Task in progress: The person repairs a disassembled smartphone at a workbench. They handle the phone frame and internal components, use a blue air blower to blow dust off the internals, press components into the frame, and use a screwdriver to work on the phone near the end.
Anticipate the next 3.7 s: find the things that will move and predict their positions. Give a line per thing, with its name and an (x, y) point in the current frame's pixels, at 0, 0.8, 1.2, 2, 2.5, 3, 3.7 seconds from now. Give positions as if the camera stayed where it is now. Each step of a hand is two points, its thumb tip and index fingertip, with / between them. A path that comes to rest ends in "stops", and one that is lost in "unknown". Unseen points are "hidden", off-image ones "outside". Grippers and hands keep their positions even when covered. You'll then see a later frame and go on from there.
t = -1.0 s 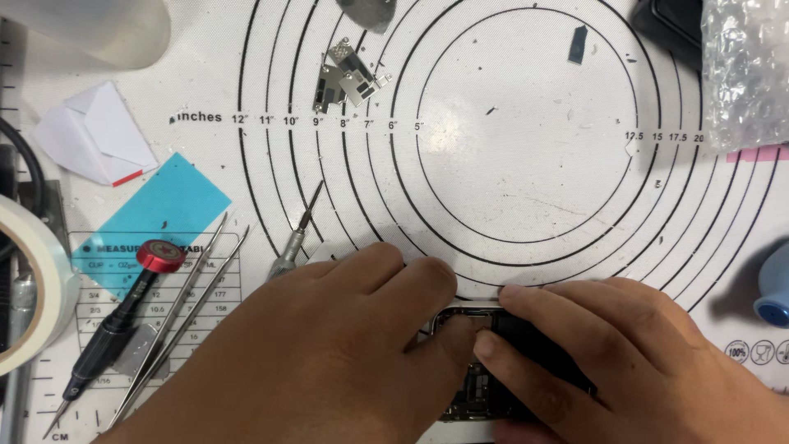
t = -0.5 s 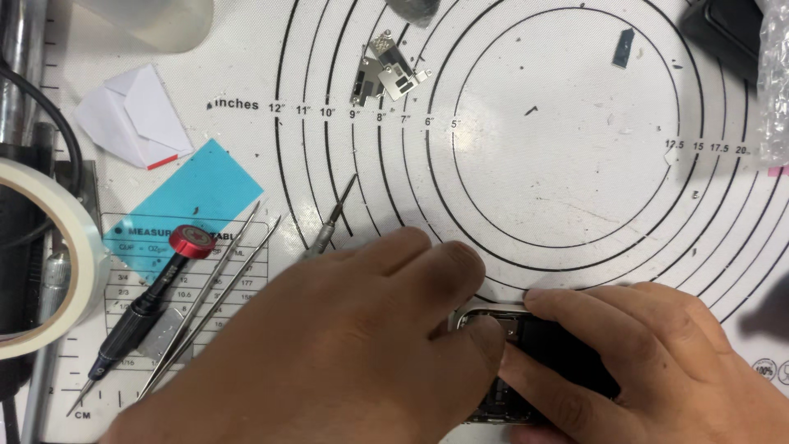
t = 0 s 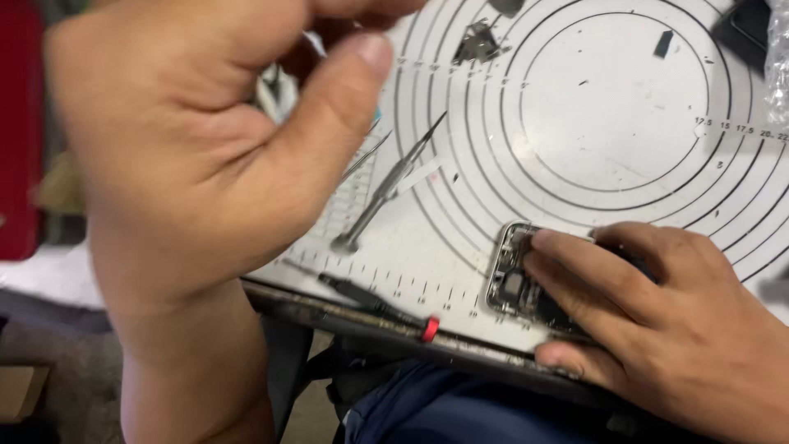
silver precision screwdriver: (391, 183) (391, 183) (288, 211) outside outside outside (509, 9)
left hand: (416, 156)/(448, 114) (368, 238)/(331, 224) (261, 211)/(232, 162) outside outside outside (588, 108)/outside
right hand: (544, 356)/(532, 265) (539, 328)/(519, 234) (528, 345)/(523, 248) (542, 303)/(509, 262) (518, 305)/(493, 273) (520, 304)/(491, 273) (537, 327)/(526, 263)

